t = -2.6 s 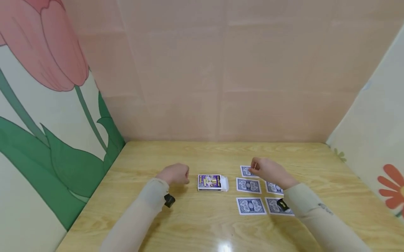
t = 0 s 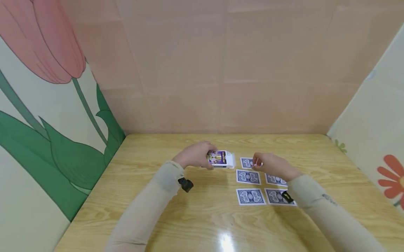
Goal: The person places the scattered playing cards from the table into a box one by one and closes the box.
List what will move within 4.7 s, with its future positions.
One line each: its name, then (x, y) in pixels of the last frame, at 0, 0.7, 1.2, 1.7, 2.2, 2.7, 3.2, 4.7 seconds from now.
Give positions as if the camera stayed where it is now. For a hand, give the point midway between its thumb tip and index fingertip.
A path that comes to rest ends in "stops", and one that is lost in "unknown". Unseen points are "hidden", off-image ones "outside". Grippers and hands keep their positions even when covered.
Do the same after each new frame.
blue-backed playing card: (249, 177) (249, 177) (249, 177) (249, 176) (248, 177) (248, 177) (249, 177) (245, 162)
right hand: (261, 168) (262, 178) (263, 179) (263, 178) (260, 178) (261, 180) (261, 180) (259, 164)

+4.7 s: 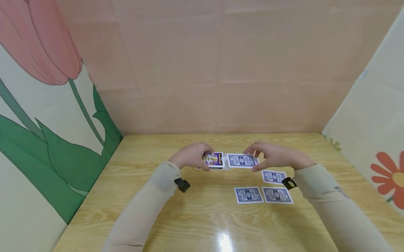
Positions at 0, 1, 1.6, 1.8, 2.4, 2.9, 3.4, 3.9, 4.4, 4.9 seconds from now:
blue-backed playing card: (242, 161) (238, 162) (238, 160) (238, 160) (235, 160) (233, 160) (234, 160) (231, 160) stops
right hand: (255, 163) (251, 164) (250, 161) (250, 161) (247, 162) (246, 162) (249, 162) (245, 162) stops

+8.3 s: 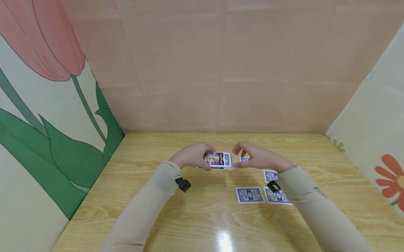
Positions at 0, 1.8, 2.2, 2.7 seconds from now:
right hand: (240, 160) (245, 155) (257, 154) unknown

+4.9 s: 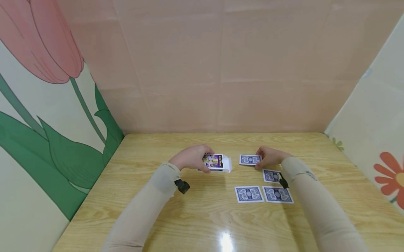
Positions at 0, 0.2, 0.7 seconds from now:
blue-backed playing card: (251, 160) (249, 158) (249, 147)
right hand: (264, 162) (263, 160) (262, 151)

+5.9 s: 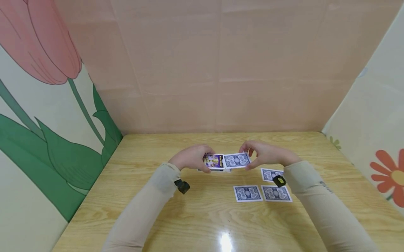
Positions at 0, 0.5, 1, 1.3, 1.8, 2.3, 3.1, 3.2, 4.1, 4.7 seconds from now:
blue-backed playing card: (237, 160) (236, 161) (234, 161) (234, 161) (233, 162) (232, 162) (231, 162) (231, 162) (229, 163) (227, 162)
right hand: (250, 162) (249, 162) (247, 163) (248, 161) (248, 163) (245, 163) (247, 163) (247, 163) (241, 164) (241, 163)

